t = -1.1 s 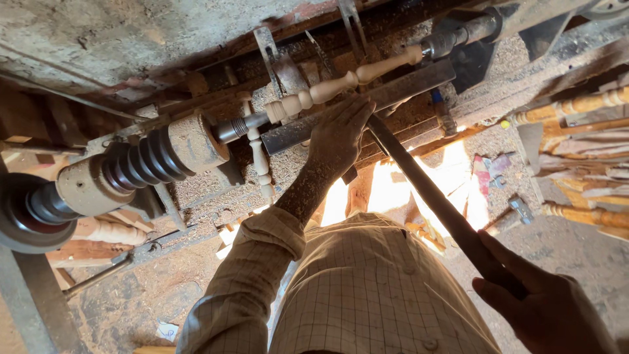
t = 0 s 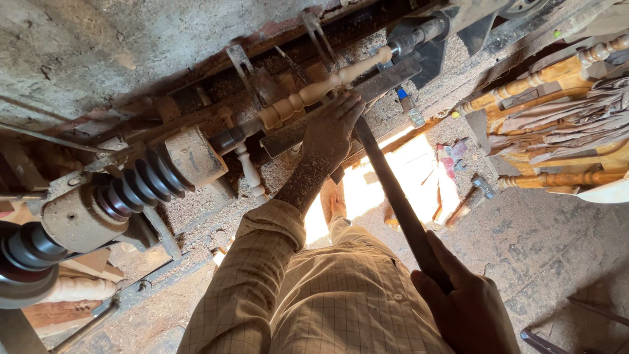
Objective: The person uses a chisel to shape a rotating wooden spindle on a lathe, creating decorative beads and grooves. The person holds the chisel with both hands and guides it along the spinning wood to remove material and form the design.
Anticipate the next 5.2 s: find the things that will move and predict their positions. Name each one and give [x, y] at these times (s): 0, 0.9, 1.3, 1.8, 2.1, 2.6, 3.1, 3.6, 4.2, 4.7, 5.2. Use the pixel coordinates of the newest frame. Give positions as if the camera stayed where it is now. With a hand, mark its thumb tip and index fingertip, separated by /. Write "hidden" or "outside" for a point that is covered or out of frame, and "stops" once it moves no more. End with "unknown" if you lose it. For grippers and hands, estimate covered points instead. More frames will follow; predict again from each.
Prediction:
long dark turning chisel: [397, 198] [414, 194] [438, 200] [428, 164] [432, 150] [431, 154] [420, 172] [413, 182] [440, 160] [446, 140] [432, 154]
left hand: [349, 120]/[359, 100] [349, 125]/[354, 110] [295, 97]/[295, 90] [304, 104]/[301, 100] [370, 127]/[373, 106] [361, 120]/[365, 104] [369, 121]/[375, 100] [377, 113]/[391, 103] [385, 114]/[390, 100] [375, 110]/[378, 95] [367, 118]/[376, 98]
right hand: [413, 272]/[436, 235] [467, 290]/[477, 279] [484, 268]/[486, 261] [490, 214]/[489, 197] [494, 204]/[482, 170] [488, 213]/[478, 174] [463, 249]/[465, 211] [428, 259]/[442, 222] [493, 232]/[490, 194] [509, 191]/[494, 158] [484, 212]/[478, 179]

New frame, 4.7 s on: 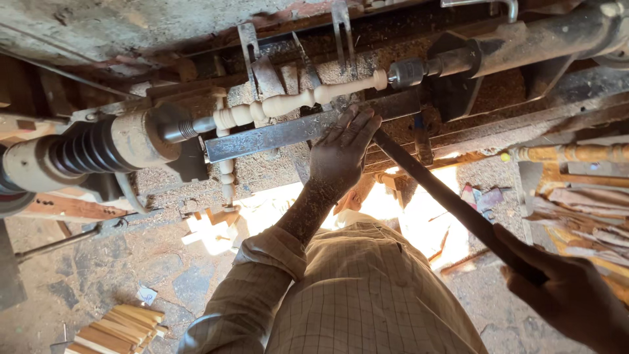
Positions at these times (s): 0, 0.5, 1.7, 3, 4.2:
long dark turning chisel: [444, 195] [416, 206] [405, 226] [452, 189] [388, 218]
left hand: [370, 135]/[378, 119] [360, 141]/[374, 122] [371, 134]/[393, 123] [368, 126]/[379, 110] [390, 128]/[409, 113]
right hand: [502, 280]/[505, 235] [450, 293]/[462, 253] [408, 322]/[435, 278] [508, 265]/[507, 221] [363, 302]/[400, 270]

